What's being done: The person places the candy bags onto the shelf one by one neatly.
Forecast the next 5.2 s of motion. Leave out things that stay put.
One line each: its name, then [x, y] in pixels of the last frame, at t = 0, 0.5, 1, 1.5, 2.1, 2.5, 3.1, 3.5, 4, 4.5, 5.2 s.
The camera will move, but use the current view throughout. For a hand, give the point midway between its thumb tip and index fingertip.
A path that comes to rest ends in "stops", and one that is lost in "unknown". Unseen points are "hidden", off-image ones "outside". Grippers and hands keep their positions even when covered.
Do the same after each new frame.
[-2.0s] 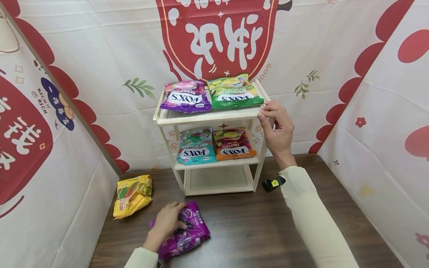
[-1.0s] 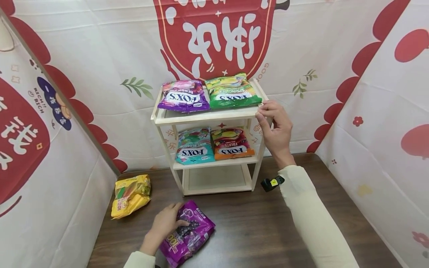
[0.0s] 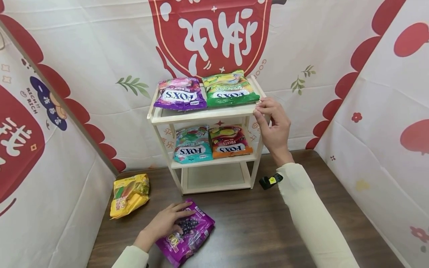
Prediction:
purple grape candy bag: [186, 232] [190, 234] [195, 233] [198, 231] [199, 231] [199, 231] [200, 230] [200, 230] [200, 230] [201, 228] [202, 223]

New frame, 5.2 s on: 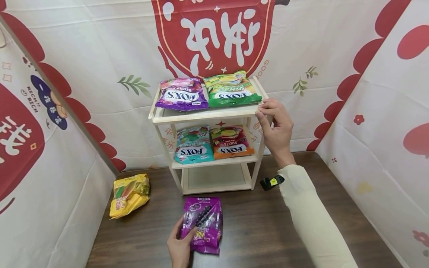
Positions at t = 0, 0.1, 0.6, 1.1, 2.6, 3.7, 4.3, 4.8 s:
purple grape candy bag: [202, 224] [202, 222] [201, 213] [201, 202] [202, 189] stops
left hand: [197, 222] [197, 220] [196, 212] [196, 201] [197, 187] [207, 200] [216, 206] [215, 204]

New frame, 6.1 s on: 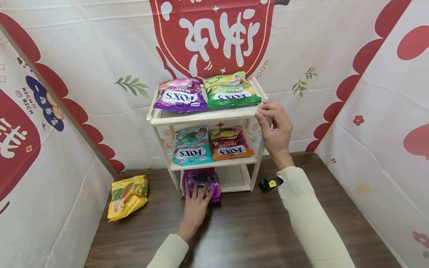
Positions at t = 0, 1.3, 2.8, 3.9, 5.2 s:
left hand: [216, 194] [216, 201] [215, 196] [213, 193] [193, 200]

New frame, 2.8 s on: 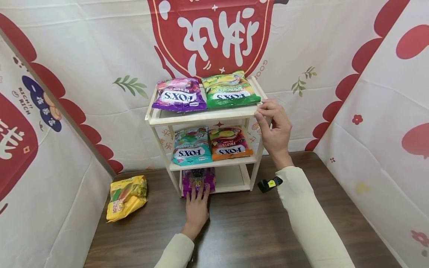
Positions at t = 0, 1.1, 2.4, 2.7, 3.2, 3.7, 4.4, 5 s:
left hand: [214, 196] [212, 193] [192, 201] [176, 198] [151, 197] [143, 199] [143, 204] [143, 205]

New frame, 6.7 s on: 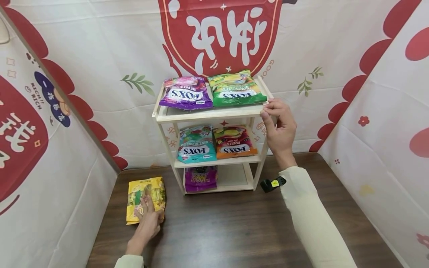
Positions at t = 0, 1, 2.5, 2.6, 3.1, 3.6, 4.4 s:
yellow mango candy bag: [146, 200] [153, 204] [168, 213] [168, 213] [168, 214] [170, 217] [181, 228]
left hand: [165, 223] [180, 222] [195, 234] [195, 235] [194, 238] [197, 243] [212, 260]

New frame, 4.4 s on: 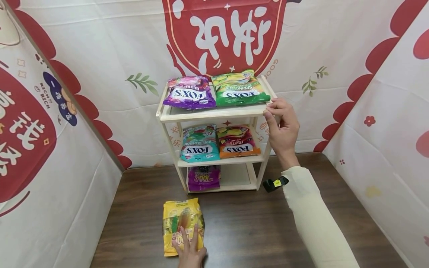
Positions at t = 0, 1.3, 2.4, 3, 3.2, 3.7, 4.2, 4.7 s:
yellow mango candy bag: [184, 226] [223, 221] [226, 221] [226, 220] [229, 221] [236, 221] stops
left hand: [214, 259] [251, 256] [234, 223] [236, 225] [239, 225] [246, 225] [234, 215] [232, 219]

